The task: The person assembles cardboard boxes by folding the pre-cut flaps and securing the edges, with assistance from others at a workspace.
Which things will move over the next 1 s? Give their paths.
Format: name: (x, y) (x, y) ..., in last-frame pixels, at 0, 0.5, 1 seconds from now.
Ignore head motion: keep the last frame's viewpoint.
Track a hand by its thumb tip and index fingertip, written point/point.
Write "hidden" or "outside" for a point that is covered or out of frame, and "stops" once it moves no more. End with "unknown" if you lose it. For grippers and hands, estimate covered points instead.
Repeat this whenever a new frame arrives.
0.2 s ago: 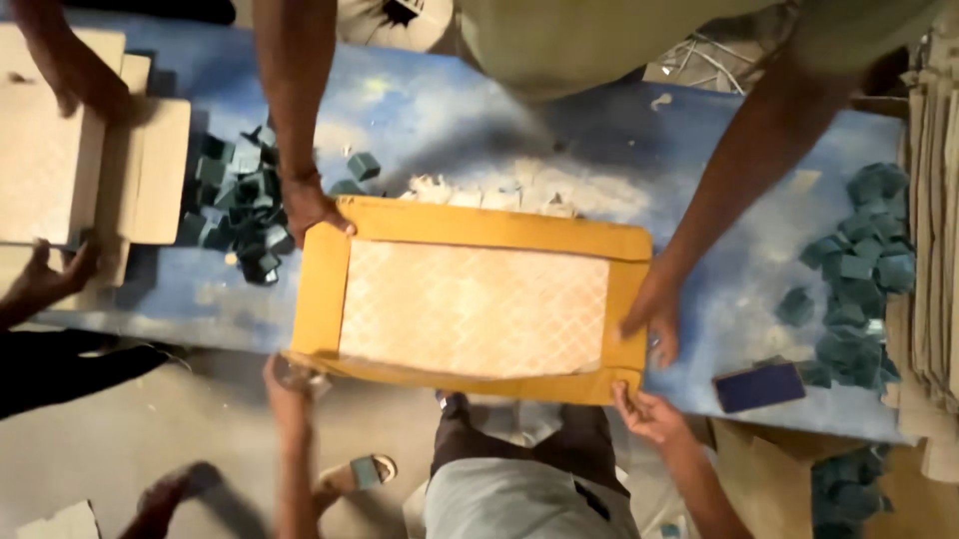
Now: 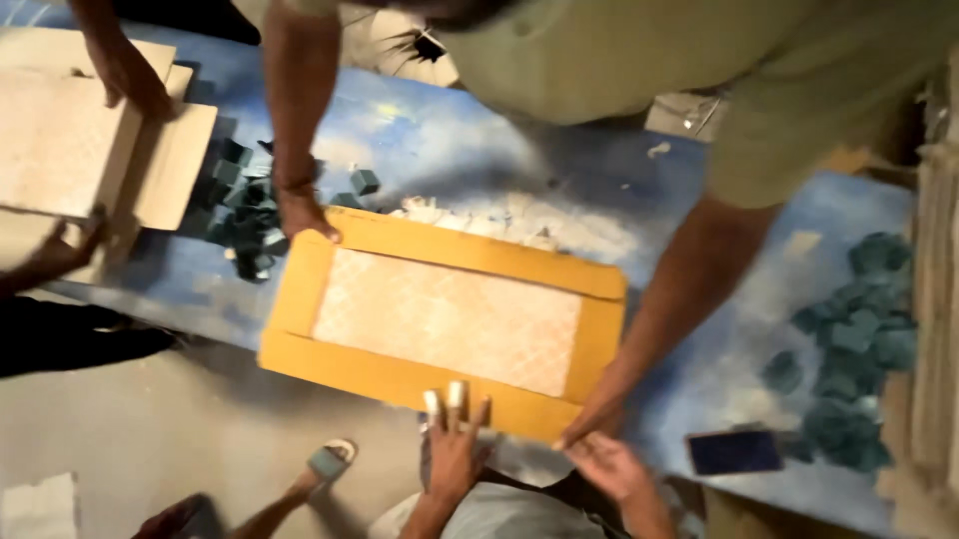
yellow cardboard box of tiles: (445, 325) (539, 254) (562, 171)
left hand: (460, 416)/(443, 375) (566, 349)/(552, 313) (727, 466)/(721, 431)
right hand: (602, 425)/(585, 418) (950, 395)/outside outside

